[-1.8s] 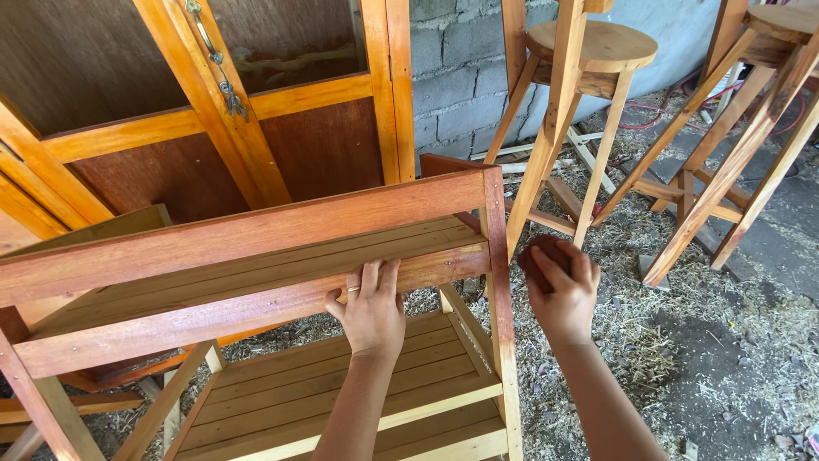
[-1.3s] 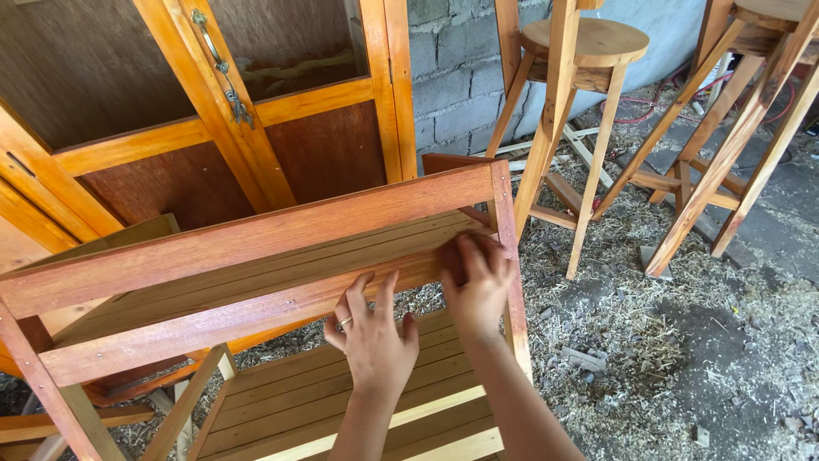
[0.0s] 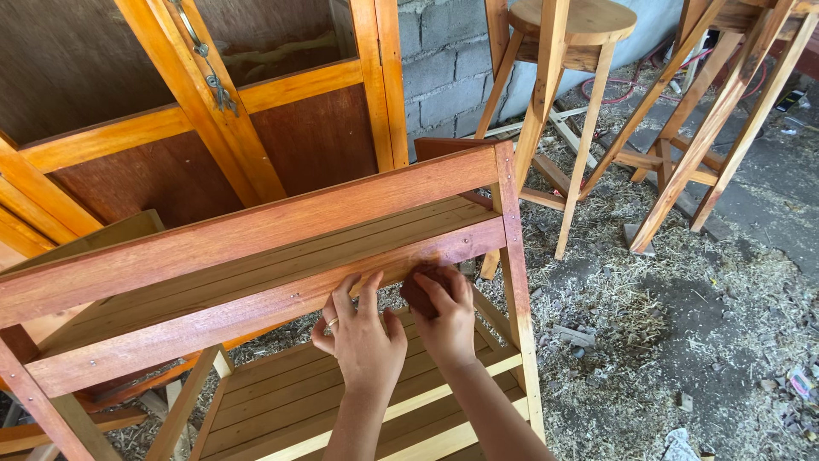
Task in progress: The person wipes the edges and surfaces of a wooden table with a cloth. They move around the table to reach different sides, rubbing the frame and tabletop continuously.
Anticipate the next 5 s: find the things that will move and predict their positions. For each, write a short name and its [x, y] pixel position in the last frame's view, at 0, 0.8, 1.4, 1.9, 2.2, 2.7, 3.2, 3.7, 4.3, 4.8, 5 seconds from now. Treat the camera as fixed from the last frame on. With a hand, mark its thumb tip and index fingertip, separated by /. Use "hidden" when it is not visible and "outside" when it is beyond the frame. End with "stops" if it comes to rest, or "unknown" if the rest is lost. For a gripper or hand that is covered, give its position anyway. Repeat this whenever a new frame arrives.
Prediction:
dark reddish-brown cloth: [426, 287] [490, 234] [367, 265] [275, 292] [184, 319] [108, 337] [20, 391] [27, 409] [57, 320] [66, 307] [91, 353]
left hand: [387, 320]/[378, 275] [368, 315]/[357, 273] [273, 351]/[252, 307] [184, 391]/[155, 343] [110, 423]/[69, 382] outside outside [15, 460]/outside [53, 431]/[17, 391] [36, 436]/[1, 396] [38, 441]/[5, 400]
right hand: [422, 302]/[427, 274] [478, 243]/[505, 214] [349, 275]/[374, 242] [253, 306]/[286, 271] [158, 343]/[187, 296] [84, 370]/[111, 313] outside/[8, 354] [24, 419]/outside [68, 337]/[19, 302] [66, 322]/[65, 286] [89, 370]/[90, 331]

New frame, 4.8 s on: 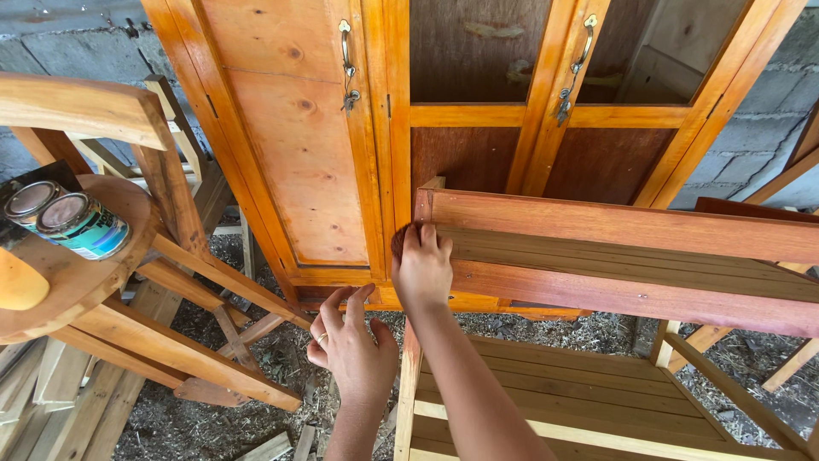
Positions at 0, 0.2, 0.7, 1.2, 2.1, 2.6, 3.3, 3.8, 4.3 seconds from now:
dark reddish-brown cloth: [404, 242] [399, 283] [386, 456] [437, 277] [436, 266] [495, 266] [691, 296] [812, 310] outside
left hand: [375, 329]/[370, 289] [374, 333]/[370, 293] [372, 347]/[368, 306] [390, 340]/[387, 299] [405, 327]/[401, 287] [458, 323]/[454, 279] [606, 339]/[606, 283] [670, 348]/[667, 291] [659, 347]/[656, 296]
right hand: [399, 253]/[411, 227] [392, 295]/[406, 266] [362, 414]/[376, 404] [429, 294]/[428, 264] [442, 280]/[438, 257] [511, 284]/[496, 267] [704, 315]/[679, 294] outside/[806, 314] outside

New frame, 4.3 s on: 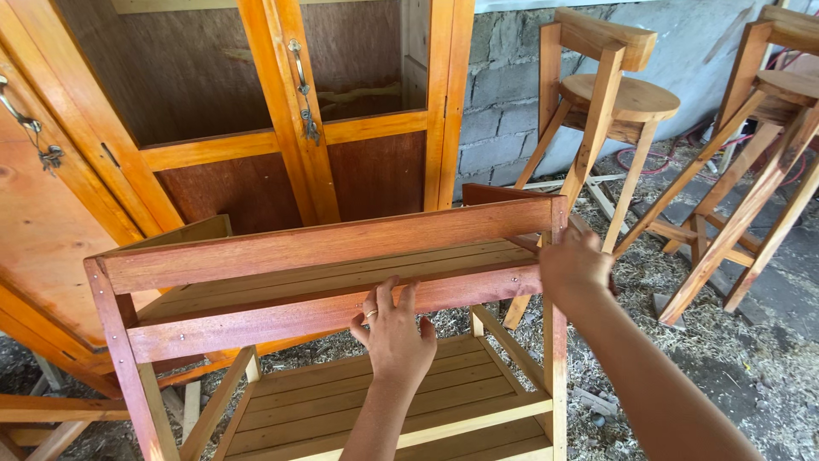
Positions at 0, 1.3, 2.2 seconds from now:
dark reddish-brown cloth: [573, 243] [545, 307] [527, 297]
left hand: [422, 329]/[413, 284] [551, 293]/[529, 278] [532, 286]/[515, 277]
right hand: [555, 281]/[562, 264] [574, 267]/[556, 276] [551, 272]/[544, 255]

